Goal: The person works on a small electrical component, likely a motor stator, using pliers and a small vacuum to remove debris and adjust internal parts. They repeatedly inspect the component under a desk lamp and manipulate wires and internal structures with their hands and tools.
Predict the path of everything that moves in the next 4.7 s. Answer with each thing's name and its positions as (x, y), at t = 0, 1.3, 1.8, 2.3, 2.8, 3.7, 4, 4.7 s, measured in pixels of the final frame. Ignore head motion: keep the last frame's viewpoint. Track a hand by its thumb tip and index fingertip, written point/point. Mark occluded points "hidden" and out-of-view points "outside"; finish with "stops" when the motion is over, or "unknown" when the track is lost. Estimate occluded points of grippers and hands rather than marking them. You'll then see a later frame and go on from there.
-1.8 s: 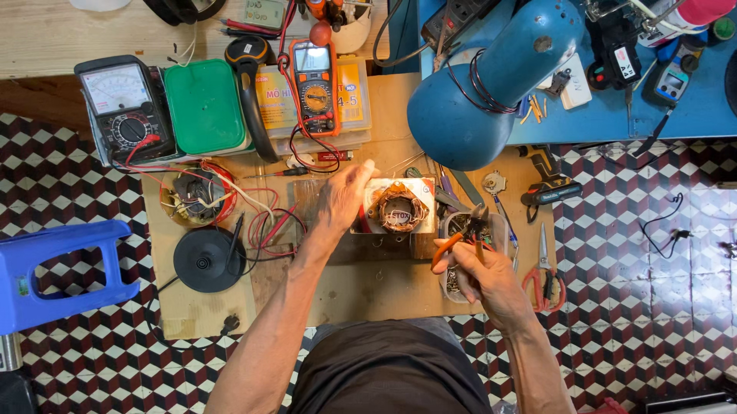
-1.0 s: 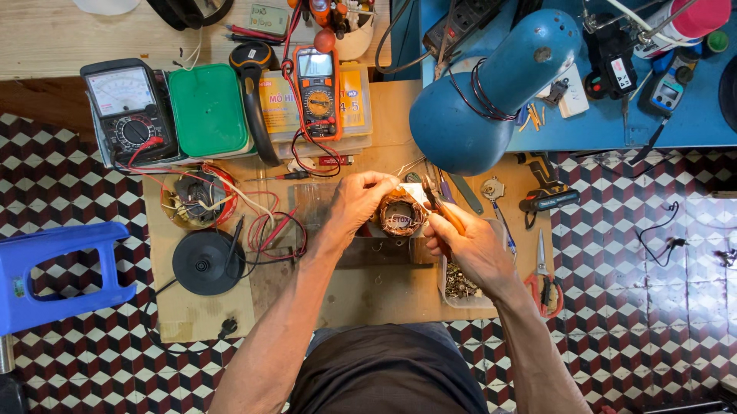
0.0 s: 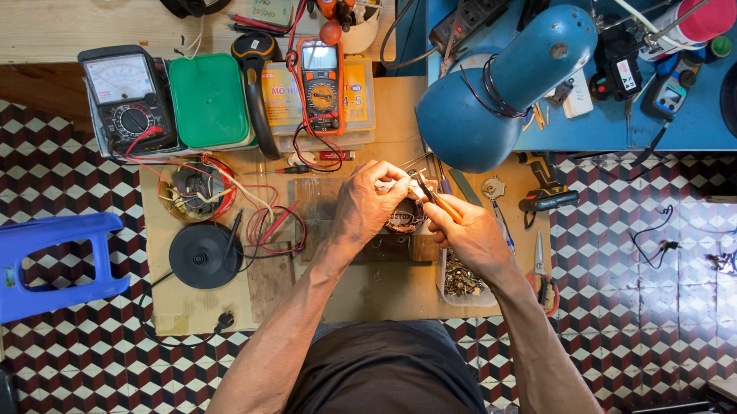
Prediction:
orange-handled cutting pliers: (435, 200) (457, 197) (471, 229) (459, 234) (438, 223) (429, 198) (422, 196) (434, 206)
left hand: (407, 181)/(401, 178) (383, 167)/(383, 166) (382, 193)/(376, 179) (388, 198)/(386, 192) (391, 190)/(389, 187) (394, 194)/(397, 186) (398, 198)/(397, 189) (389, 187)/(394, 184)
right hand: (429, 206)/(421, 205) (448, 196)/(437, 208) (460, 242)/(442, 241) (454, 238)/(443, 226) (431, 228)/(429, 224) (423, 206)/(426, 213) (413, 204)/(414, 178) (431, 220)/(429, 222)

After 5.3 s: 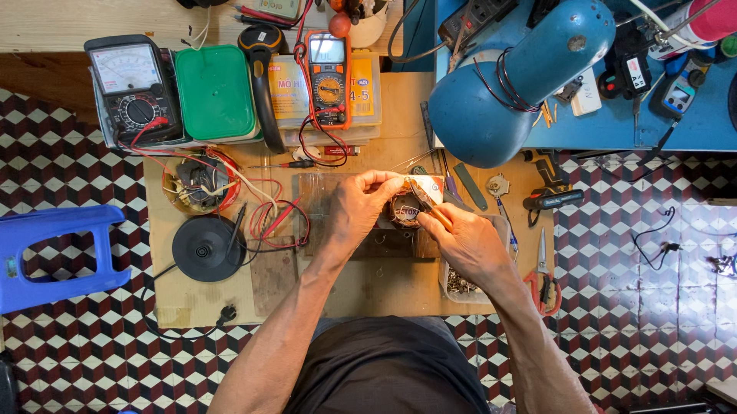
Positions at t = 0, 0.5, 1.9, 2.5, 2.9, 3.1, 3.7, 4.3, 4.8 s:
orange-handled cutting pliers: (430, 205) (427, 203) (423, 201) (460, 188) (461, 206) (473, 214) (457, 212) (428, 206) (425, 204)
left hand: (396, 181)/(398, 181) (396, 180)/(398, 180) (397, 182)/(396, 178) (390, 169)/(384, 157) (417, 174)/(418, 168) (412, 181)/(416, 174) (412, 179)/(408, 176) (400, 186)/(400, 180) (400, 187)/(401, 180)
right hand: (429, 220)/(431, 221) (421, 211)/(425, 215) (416, 212)/(427, 212) (452, 193)/(455, 202) (453, 210)/(453, 227) (456, 215)/(450, 234) (450, 214)/(437, 224) (419, 215)/(421, 237) (419, 212)/(423, 230)

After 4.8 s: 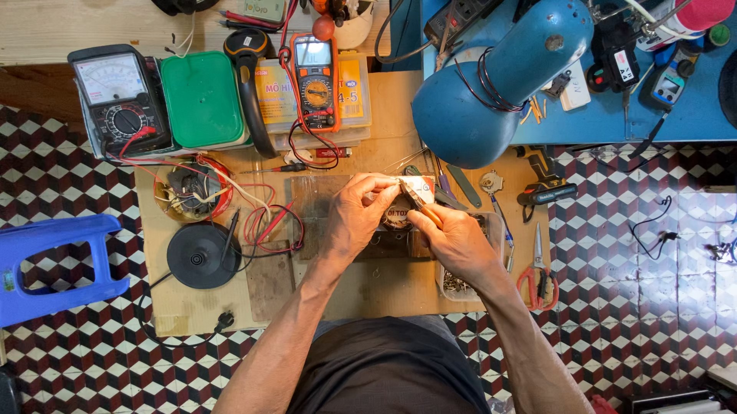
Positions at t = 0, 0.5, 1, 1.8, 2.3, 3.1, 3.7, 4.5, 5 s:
orange-handled cutting pliers: (420, 206) (421, 205) (424, 207) (424, 208) (420, 206) (420, 204) (420, 203) (422, 204) (472, 200)
right hand: (414, 214)/(420, 232) (414, 213)/(422, 221) (415, 213)/(417, 218) (414, 214)/(413, 228) (415, 213)/(417, 218) (414, 216)/(430, 224) (423, 213)/(426, 205) (417, 208)/(430, 202) (461, 187)/(446, 197)

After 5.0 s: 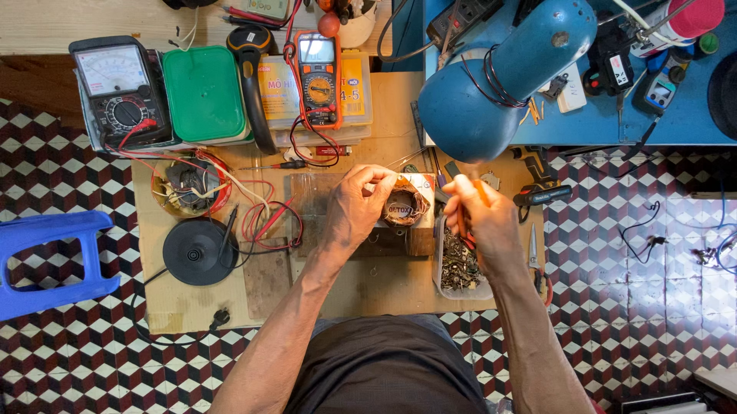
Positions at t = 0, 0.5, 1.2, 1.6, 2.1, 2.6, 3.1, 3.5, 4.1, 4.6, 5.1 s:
copper-wound motor stator: (402, 205) (415, 204) (417, 202) (412, 199) stops
orange-handled cutting pliers: (472, 195) (480, 219) (475, 215) (471, 218) (448, 214) (442, 207) (442, 205) (442, 207) (441, 199) (501, 207) (489, 197)
left hand: (392, 179)/(391, 177) (420, 182)/(415, 167) (427, 174)/(407, 176) (410, 170)/(399, 172) (402, 175)/(398, 180) (402, 175)/(402, 180) (401, 175)/(402, 179) (401, 176)/(401, 179) (399, 175)/(400, 179) (397, 171)/(395, 174) (418, 227)/(377, 183)
right hand: (462, 183)/(446, 193) (462, 223)/(454, 237) (462, 212)/(449, 223) (449, 215)/(430, 223) (427, 216)/(418, 230) (421, 208)/(419, 232) (420, 207)/(418, 230) (419, 207)/(420, 232) (420, 203)/(421, 223) (493, 196)/(474, 211) (464, 200)/(458, 203)

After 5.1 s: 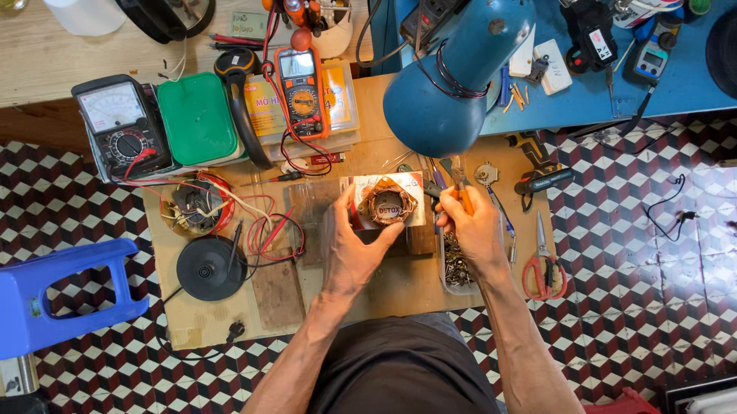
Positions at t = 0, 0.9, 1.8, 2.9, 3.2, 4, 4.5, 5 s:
copper-wound motor stator: (387, 204) (351, 226) (385, 205) (386, 203) (391, 200) (400, 191) stops
orange-handled cutting pliers: (459, 191) (475, 258) stops
left hand: (397, 227)/(354, 187) (376, 245)/(327, 218) (383, 231)/(373, 181) (409, 226)/(397, 211) (417, 219)/(402, 202) (430, 217)/(409, 190) (373, 206)/(362, 184) (377, 205)/(367, 184)
right hand: (446, 197)/(442, 200) (445, 224)/(461, 202) (425, 194)/(412, 191) (420, 197)/(409, 192) (421, 192)/(405, 190) (426, 187)/(409, 183) (435, 179)/(404, 185) (435, 178)/(405, 186)

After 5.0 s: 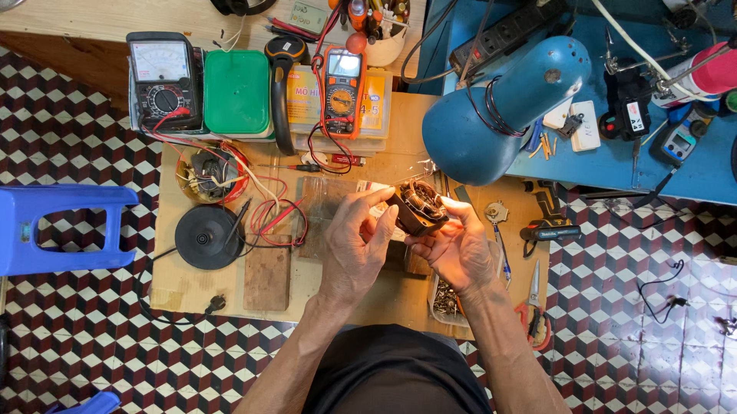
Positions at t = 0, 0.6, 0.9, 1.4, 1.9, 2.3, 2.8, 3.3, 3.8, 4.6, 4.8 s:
copper-wound motor stator: (419, 207) (415, 205) (408, 207) (409, 203) (402, 205) (398, 204) stops
left hand: (394, 212)/(389, 191) (390, 212)/(385, 189) (425, 241)/(389, 178) (429, 231)/(390, 176) (424, 229)/(385, 177) (418, 227)/(379, 177) (418, 226)/(379, 175) (419, 227)/(380, 173) (418, 230)/(380, 174) (418, 228)/(375, 177) (419, 225)/(375, 177)
right hand: (452, 201)/(421, 201) (447, 197)/(416, 197) (443, 196)/(414, 192) (443, 192)/(413, 189) (434, 194)/(408, 193) (428, 192)/(407, 192) (422, 190)/(414, 193) (417, 188)/(412, 194) (414, 184)/(409, 193) (417, 189)/(409, 194) (421, 186)/(411, 193)

